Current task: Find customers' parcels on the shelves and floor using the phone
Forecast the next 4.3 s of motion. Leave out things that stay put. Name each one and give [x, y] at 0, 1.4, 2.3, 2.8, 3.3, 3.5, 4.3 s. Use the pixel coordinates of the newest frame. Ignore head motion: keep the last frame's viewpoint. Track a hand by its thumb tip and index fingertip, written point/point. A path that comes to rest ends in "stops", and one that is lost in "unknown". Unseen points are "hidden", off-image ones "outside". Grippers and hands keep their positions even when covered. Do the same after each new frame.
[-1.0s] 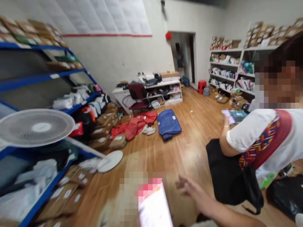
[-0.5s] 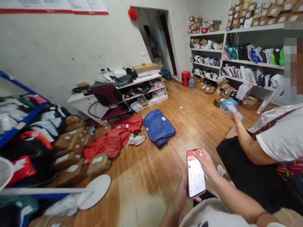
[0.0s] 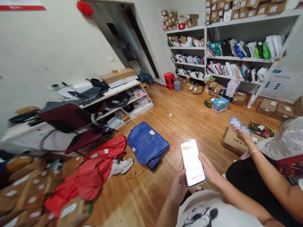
smartphone with lit screen: [193, 163] [202, 86] [226, 71] [246, 69] [265, 67] [268, 66] [290, 67]
left hand: [187, 169]/[186, 153] [197, 89]/[202, 86] [221, 72]/[226, 74] [240, 70]/[245, 72] [261, 66]/[265, 69] [263, 66]/[268, 69] [287, 65]/[293, 69]
right hand: [197, 153]/[191, 157] [199, 87]/[203, 85] [231, 65]/[227, 70] [252, 64]/[247, 68] [268, 64]/[267, 67] [272, 62]/[272, 65] [302, 65]/[295, 67]

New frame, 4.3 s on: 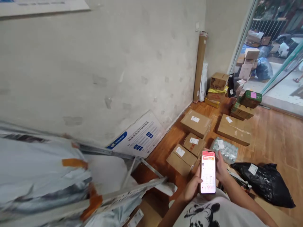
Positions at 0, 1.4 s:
smartphone with lit screen: [208, 172] [207, 139]
left hand: [202, 182]/[207, 159] [202, 140]/[204, 134]
right hand: [215, 150]/[203, 154] [215, 122]/[199, 128]

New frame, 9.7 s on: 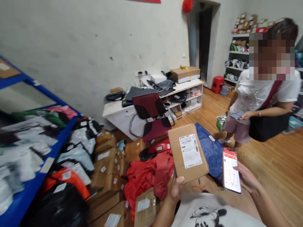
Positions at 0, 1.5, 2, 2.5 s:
smartphone with lit screen: [231, 171] hidden hidden outside
flat brown cardboard parcel with white label: hidden [247, 224] [251, 223] [255, 222]

